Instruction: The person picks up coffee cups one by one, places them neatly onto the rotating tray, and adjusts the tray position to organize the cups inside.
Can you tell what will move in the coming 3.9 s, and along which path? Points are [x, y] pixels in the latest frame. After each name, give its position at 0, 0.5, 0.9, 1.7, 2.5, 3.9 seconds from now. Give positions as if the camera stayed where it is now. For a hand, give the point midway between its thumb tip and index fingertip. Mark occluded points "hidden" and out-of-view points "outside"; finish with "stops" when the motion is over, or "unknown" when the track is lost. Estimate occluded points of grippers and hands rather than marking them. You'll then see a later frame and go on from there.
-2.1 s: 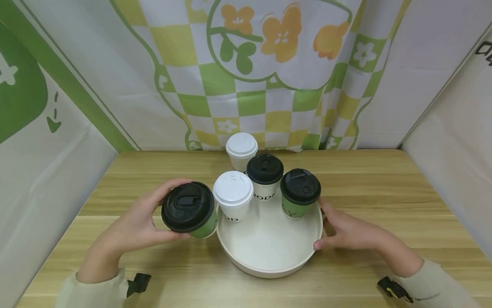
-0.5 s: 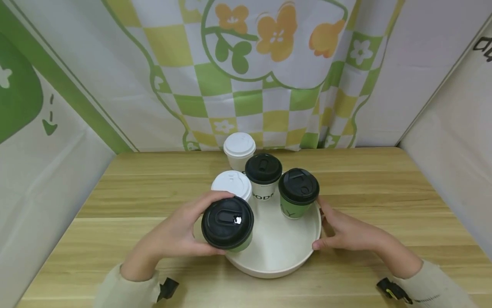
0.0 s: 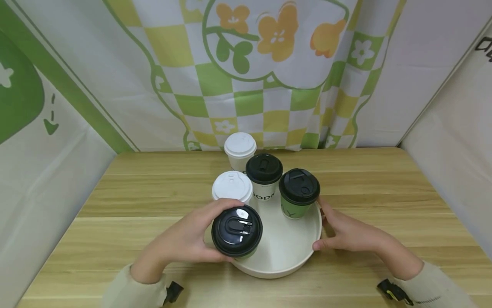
left hand: [233, 230] [238, 233] [239, 234] [225, 226] [193, 184] [224, 143]

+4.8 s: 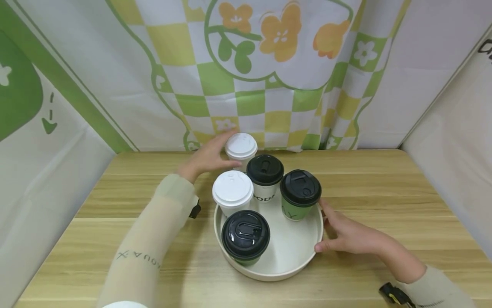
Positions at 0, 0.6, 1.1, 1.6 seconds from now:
white cup with white lid: [241, 153] [241, 154] [239, 155] [230, 155]

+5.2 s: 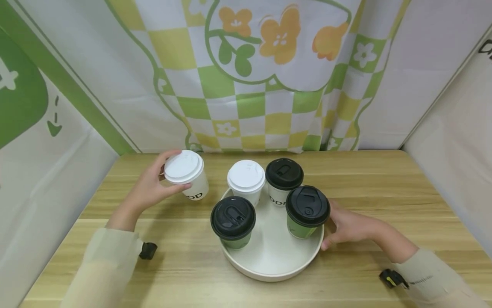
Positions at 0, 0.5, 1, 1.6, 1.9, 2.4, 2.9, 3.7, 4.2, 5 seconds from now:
green cup with black lid: [234, 223] [233, 220] [232, 217] [232, 216] [232, 216] [232, 216] [231, 214] [232, 209] stops
white cup with white lid: [188, 175] [187, 180] [188, 183] [186, 185] [183, 187] [181, 188] [180, 188] [183, 197] [185, 205] [190, 215]
white cup with white lid: [247, 184] [249, 182] [251, 181] [253, 180] [253, 180] [253, 180] [255, 180] [259, 179] [261, 179] [264, 179]
white cup with black lid: [283, 182] [286, 183] [288, 184] [290, 185] [290, 185] [290, 185] [292, 186] [295, 188] [298, 189] [299, 191]
green cup with black lid: [307, 213] [307, 215] [307, 217] [306, 220] [306, 220] [306, 220] [305, 222] [305, 226] [304, 227] [302, 230]
left hand: [181, 168] [180, 173] [182, 177] [179, 178] [177, 180] [174, 182] [173, 183] [175, 191] [179, 199] [181, 211]
right hand: [306, 219] [304, 222] [303, 226] [314, 212] [311, 200] [304, 196] [306, 198] [308, 203] [309, 205] [311, 210]

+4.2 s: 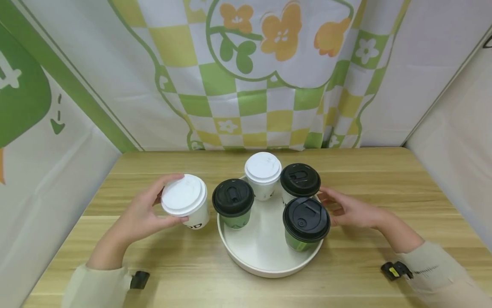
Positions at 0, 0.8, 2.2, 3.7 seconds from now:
green cup with black lid: [234, 204] [235, 202] [237, 190] [237, 190]
white cup with white lid: [187, 202] [192, 212] [245, 222] [257, 238]
left hand: [181, 196] [183, 208] [236, 219] [251, 234]
right hand: [311, 202] [312, 207] [312, 212] [311, 213]

